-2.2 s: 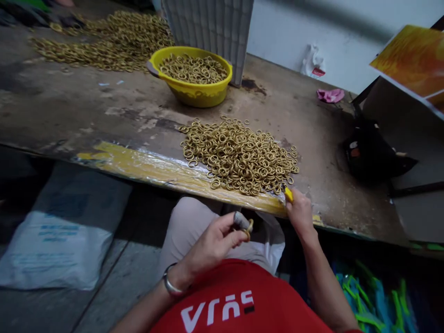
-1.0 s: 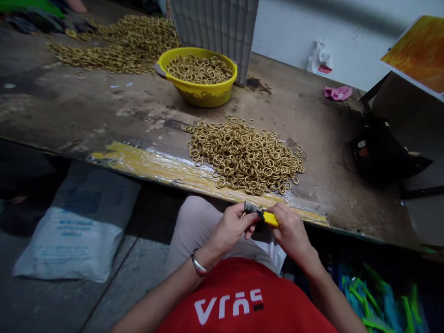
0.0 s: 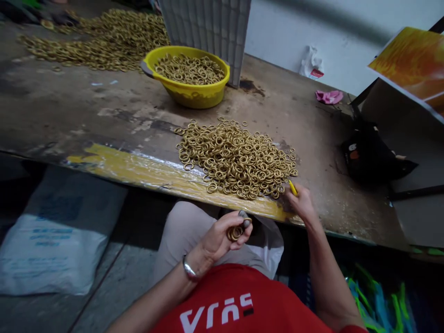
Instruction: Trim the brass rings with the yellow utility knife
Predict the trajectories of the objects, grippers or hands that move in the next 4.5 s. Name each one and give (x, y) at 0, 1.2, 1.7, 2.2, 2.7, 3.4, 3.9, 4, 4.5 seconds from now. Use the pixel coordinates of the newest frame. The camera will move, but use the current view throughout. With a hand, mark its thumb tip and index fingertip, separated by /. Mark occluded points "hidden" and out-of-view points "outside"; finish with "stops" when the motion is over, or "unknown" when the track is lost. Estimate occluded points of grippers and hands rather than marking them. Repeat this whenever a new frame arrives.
yellow utility knife: (293, 189) (256, 224) (284, 193) (282, 210) (266, 218) (258, 229) (259, 225) (275, 206) (280, 189)
left hand: (247, 220)/(246, 227) (249, 221)/(245, 225) (254, 228)/(250, 231) (254, 224)/(252, 219) (246, 224)/(248, 224) (250, 224)/(249, 229) (250, 229)/(247, 234) (250, 234)/(248, 239) (247, 225)/(245, 224)
right hand: (286, 189)/(287, 195) (263, 226)/(255, 224) (288, 199)/(282, 196) (268, 205)/(271, 211) (251, 211)/(257, 219) (265, 232)/(256, 229) (269, 219)/(264, 219) (283, 211)/(277, 212) (278, 191)/(276, 193)

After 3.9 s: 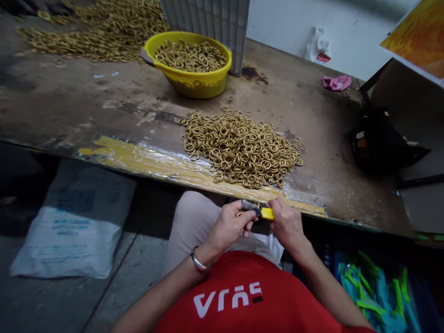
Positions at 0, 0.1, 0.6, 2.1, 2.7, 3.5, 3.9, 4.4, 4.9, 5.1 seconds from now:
yellow utility knife: (266, 213) (280, 194) (285, 179) (292, 191) (291, 181) (260, 214) (263, 213) (283, 187) (278, 201) (271, 206)
handful of brass rings: (240, 215) (241, 220) (242, 223) (245, 225) (241, 216) (235, 211) (239, 214) (240, 230) (242, 214) (242, 215)
brass ring: hidden hidden hidden (280, 184) (278, 183) (253, 205) (253, 205) (252, 211) hidden hidden
left hand: (257, 214)/(255, 220) (258, 220)/(255, 224) (254, 211)/(253, 211) (263, 223)/(256, 230) (256, 206)/(253, 211) (253, 209)/(248, 215) (254, 215)/(250, 219) (255, 213)/(252, 213) (259, 211)/(254, 205) (257, 214)/(251, 206)
right hand: (275, 207)/(270, 207) (288, 199)/(283, 201) (283, 180)/(282, 183) (292, 195)/(288, 196) (276, 181)/(280, 188) (262, 214)/(257, 214) (268, 208)/(264, 209) (288, 191)/(282, 187) (264, 198)/(268, 202) (259, 200)/(264, 206)

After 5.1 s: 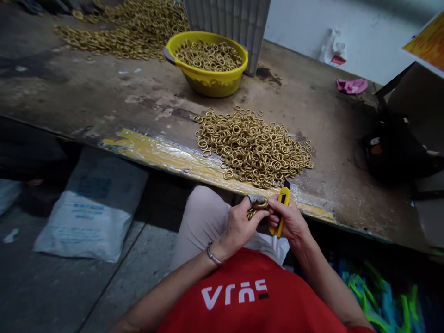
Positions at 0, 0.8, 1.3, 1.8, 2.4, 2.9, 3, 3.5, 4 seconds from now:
yellow utility knife: (282, 206) (271, 213) (273, 211) (274, 219) (304, 193) (291, 183) (289, 182) (287, 199) (279, 211)
handful of brass rings: (251, 213) (244, 212) (247, 211) (249, 216) (260, 227) hidden hidden hidden hidden
left hand: (266, 213)/(260, 205) (263, 208)/(262, 210) (263, 212)/(261, 215) (264, 216)/(261, 219) (271, 235)/(266, 237) (269, 234)/(265, 226) (267, 228)/(263, 227) (267, 209)/(266, 211) (269, 208)/(266, 210)
right hand: (270, 200)/(274, 206) (276, 214)/(269, 210) (283, 205)/(279, 204) (278, 213)/(273, 214) (302, 198)/(300, 200) (289, 184)/(289, 186) (288, 183)/(288, 185) (274, 199)/(278, 204) (273, 210)/(277, 218)

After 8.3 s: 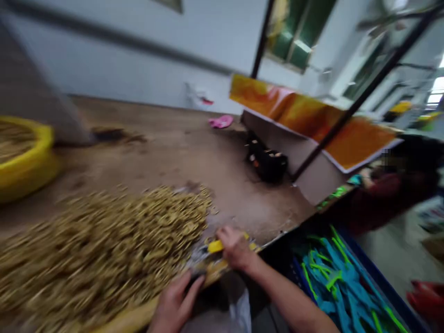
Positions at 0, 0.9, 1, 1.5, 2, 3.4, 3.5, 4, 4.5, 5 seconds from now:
yellow utility knife: (216, 246) (183, 322) (185, 324) outside outside (180, 323) outside (199, 277) (212, 209) (179, 308)
brass ring: hidden (182, 279) (182, 279) (182, 279) (182, 279) outside outside outside hidden hidden
right hand: (223, 243)/(216, 240) outside outside outside outside outside outside (212, 278)/(207, 280) (215, 212)/(216, 215) outside

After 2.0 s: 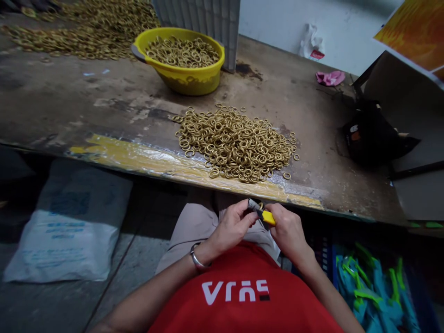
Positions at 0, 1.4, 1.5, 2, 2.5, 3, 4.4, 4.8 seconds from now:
yellow utility knife: (267, 217) (272, 200) (268, 208) (275, 191) (297, 155) (282, 189) (290, 130) (305, 151)
brass ring: (287, 176) (255, 196) (254, 195) (257, 200) hidden hidden hidden hidden
left hand: (258, 213)/(256, 218) (256, 202)/(255, 203) (256, 201)/(255, 205) (258, 209)/(255, 215) (258, 191)/(257, 192) (261, 189)/(261, 196) (259, 194)/(258, 199) (259, 194)/(255, 203)
right hand: (275, 220)/(263, 211) (261, 199)/(259, 206) (265, 207)/(260, 208) (284, 198)/(279, 197) (298, 159)/(297, 162) (269, 191)/(271, 199) (293, 135)/(291, 134) (298, 153)/(299, 157)

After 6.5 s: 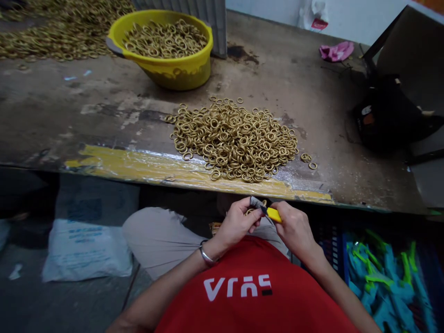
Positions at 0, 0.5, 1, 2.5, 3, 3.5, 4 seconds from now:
yellow utility knife: (273, 214) (313, 171) (307, 182) (305, 158) (301, 192) (278, 212) (310, 172)
handful of brass rings: (249, 212) (268, 213) (255, 204) (260, 208) (256, 211) (252, 211) (259, 214)
brass ring: (313, 166) (313, 166) (294, 186) (274, 206) hidden hidden hidden
brass ring: hidden hidden hidden hidden (277, 195) (269, 203) (274, 208)
left hand: (266, 209)/(262, 213) (273, 214)/(266, 222) (269, 203)/(268, 204) (274, 207)/(269, 208) (272, 198)/(271, 199) (273, 210)/(267, 213) (275, 217)/(269, 224)
right hand: (280, 217)/(270, 212) (311, 177)/(310, 177) (292, 178)/(296, 184) (311, 162)/(306, 159) (285, 192)/(282, 192) (282, 212)/(272, 209) (310, 177)/(307, 176)

